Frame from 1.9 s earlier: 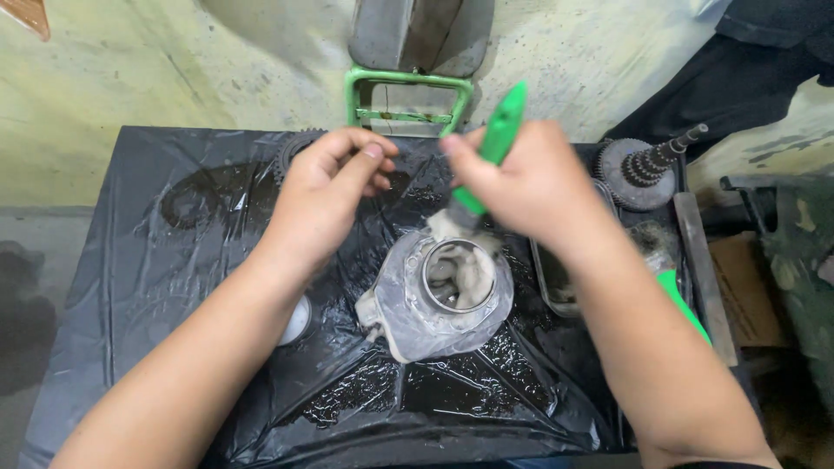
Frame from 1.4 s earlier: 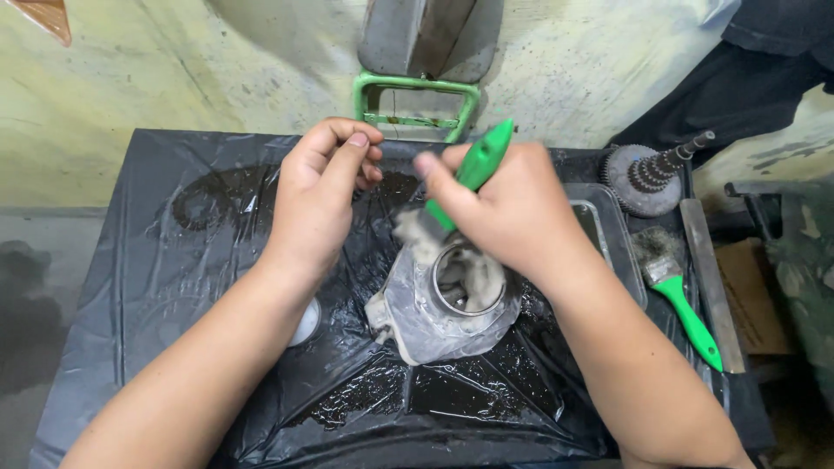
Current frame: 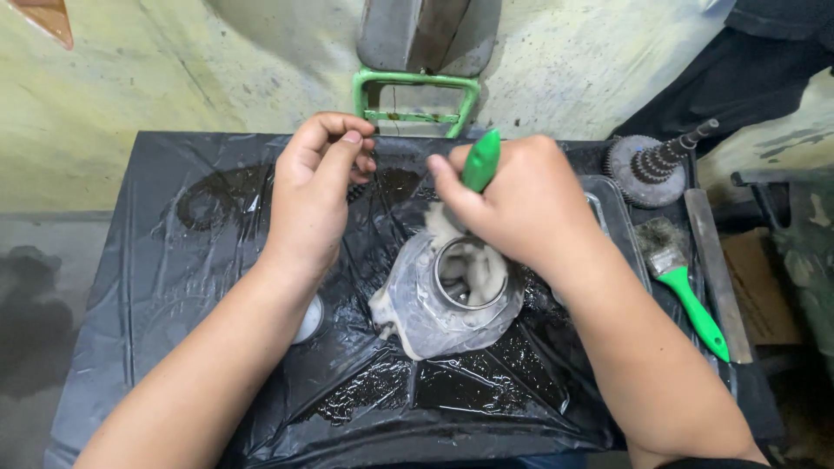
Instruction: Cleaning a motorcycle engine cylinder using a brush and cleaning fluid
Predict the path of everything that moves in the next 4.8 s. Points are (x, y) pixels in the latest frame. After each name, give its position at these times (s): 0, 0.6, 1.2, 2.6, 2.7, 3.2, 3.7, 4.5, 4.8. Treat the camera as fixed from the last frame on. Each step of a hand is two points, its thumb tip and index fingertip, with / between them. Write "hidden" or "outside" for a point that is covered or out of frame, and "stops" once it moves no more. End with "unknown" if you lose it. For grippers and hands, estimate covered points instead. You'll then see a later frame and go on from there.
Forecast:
green-handled paintbrush with pale bristles: (467, 189) (517, 188) (534, 190) (520, 191) (512, 179) (519, 177) (481, 189) (518, 175) (496, 185)
left hand: (356, 137)/(367, 131) (359, 137)/(371, 132) (364, 140)/(377, 134) (366, 140)/(378, 139) (366, 140)/(378, 138) (367, 141)/(381, 139) stops
right hand: (437, 163)/(478, 203) (489, 178)/(530, 214) (503, 180)/(527, 217) (491, 165)/(537, 204) (487, 155)/(496, 193) (490, 156)/(503, 191) (468, 186)/(465, 191) (497, 168)/(510, 192) (479, 179)/(486, 194)

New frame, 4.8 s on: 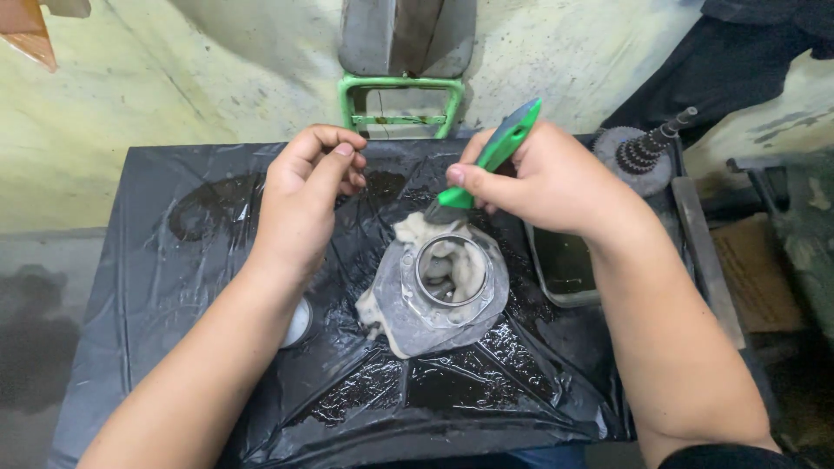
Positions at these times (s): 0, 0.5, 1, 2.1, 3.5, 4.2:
green-handled paintbrush with pale bristles: (469, 182) (495, 181) (478, 187) (445, 214) (395, 321) (404, 282)
right hand: (451, 177)/(460, 192) (487, 175)/(500, 191) (476, 184)/(472, 197) (448, 210)/(444, 222) (385, 321)/(391, 318) (386, 277)/(397, 277)

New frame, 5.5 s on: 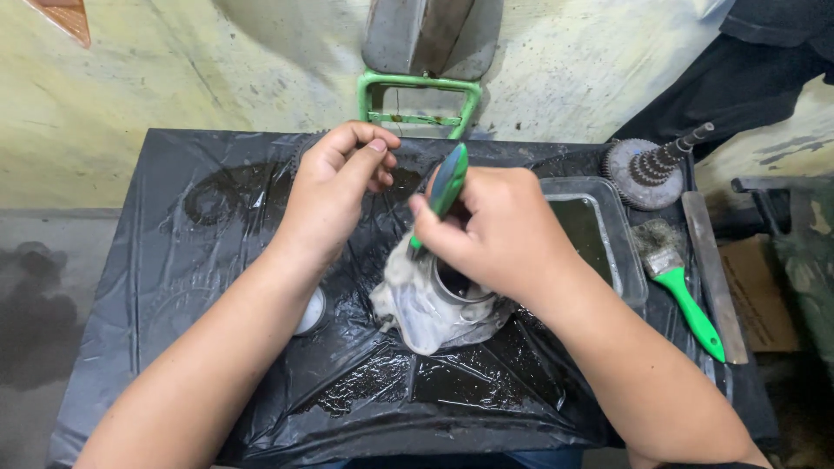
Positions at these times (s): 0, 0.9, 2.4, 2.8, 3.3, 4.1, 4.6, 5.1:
green-handled paintbrush with pale bristles: (427, 221) (440, 210) (514, 190) (507, 188) (524, 185) (518, 174) (536, 174) (517, 208)
right hand: (418, 209)/(433, 216) (428, 200)/(446, 211) (502, 187)/(504, 193) (489, 183)/(506, 195) (498, 181)/(510, 196) (497, 158)/(520, 188) (527, 146)/(534, 188) (501, 180)/(505, 205)

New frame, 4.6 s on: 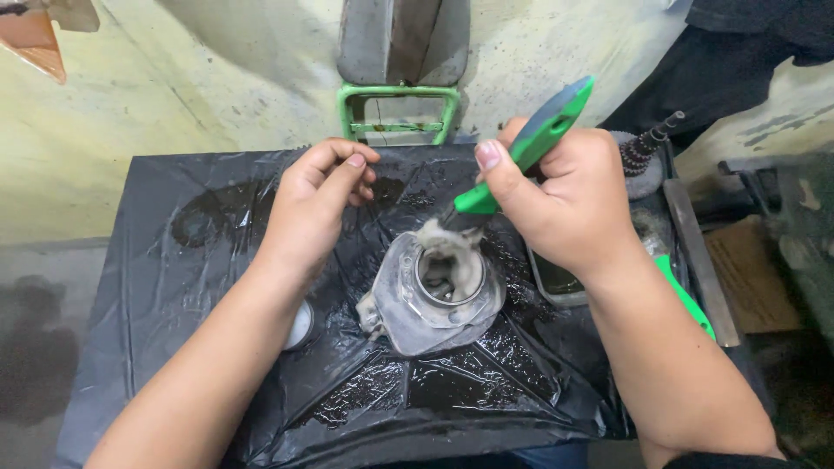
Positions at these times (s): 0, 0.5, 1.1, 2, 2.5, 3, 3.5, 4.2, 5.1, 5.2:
green-handled paintbrush with pale bristles: (498, 176) (485, 210) (497, 219) (514, 208) (554, 185) (497, 205) (474, 195) (504, 175) (505, 209) (502, 210)
right hand: (486, 150)/(499, 189) (466, 183)/(475, 208) (483, 196)/(466, 219) (501, 179)/(497, 202) (547, 158)/(541, 186) (488, 161)/(480, 191) (468, 145)/(462, 183) (510, 119)/(495, 153) (484, 185)/(523, 209) (481, 184)/(523, 211)

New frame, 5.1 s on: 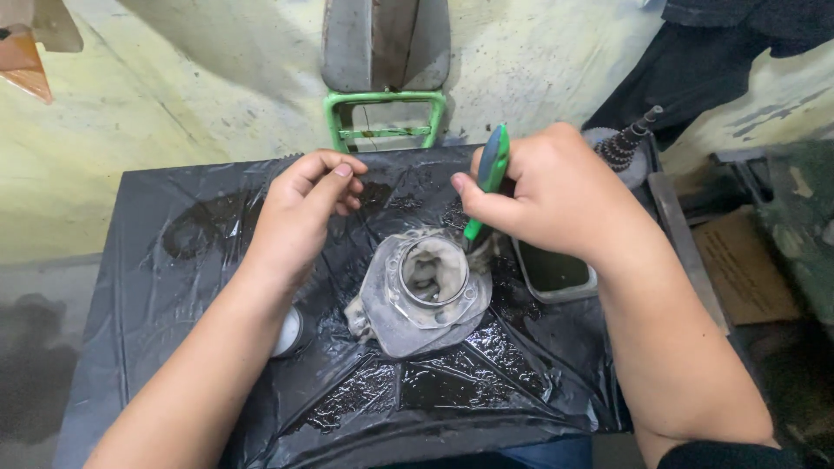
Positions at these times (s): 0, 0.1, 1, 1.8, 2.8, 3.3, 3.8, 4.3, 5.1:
green-handled paintbrush with pale bristles: (482, 208) (480, 210) (504, 230) (430, 201) (410, 322) (485, 278) (455, 191) (393, 241) (390, 293)
right hand: (460, 186)/(500, 208) (457, 185)/(500, 210) (499, 222)/(504, 237) (423, 188)/(422, 202) (375, 319)/(424, 324) (454, 268)/(499, 276) (442, 168)/(465, 197) (374, 229)/(393, 244) (359, 277)/(389, 302)

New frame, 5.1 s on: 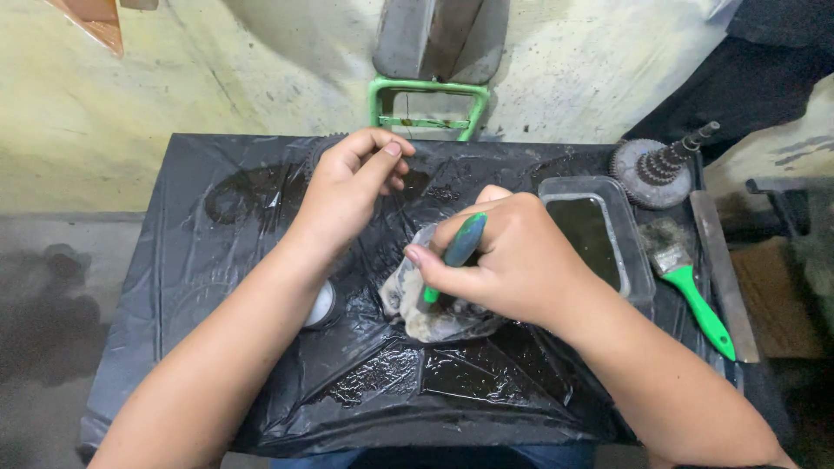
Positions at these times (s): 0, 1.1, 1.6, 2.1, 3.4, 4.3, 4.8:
green-handled paintbrush with pale bristles: (440, 276) (436, 308) (435, 303) (424, 266) (450, 207) (497, 301) (512, 188)
right hand: (413, 256)/(437, 284) (403, 292)/(449, 307) (404, 276)/(451, 295) (396, 233)/(436, 259) (430, 177)/(463, 207) (457, 292)/(527, 286) (493, 177)/(501, 193)

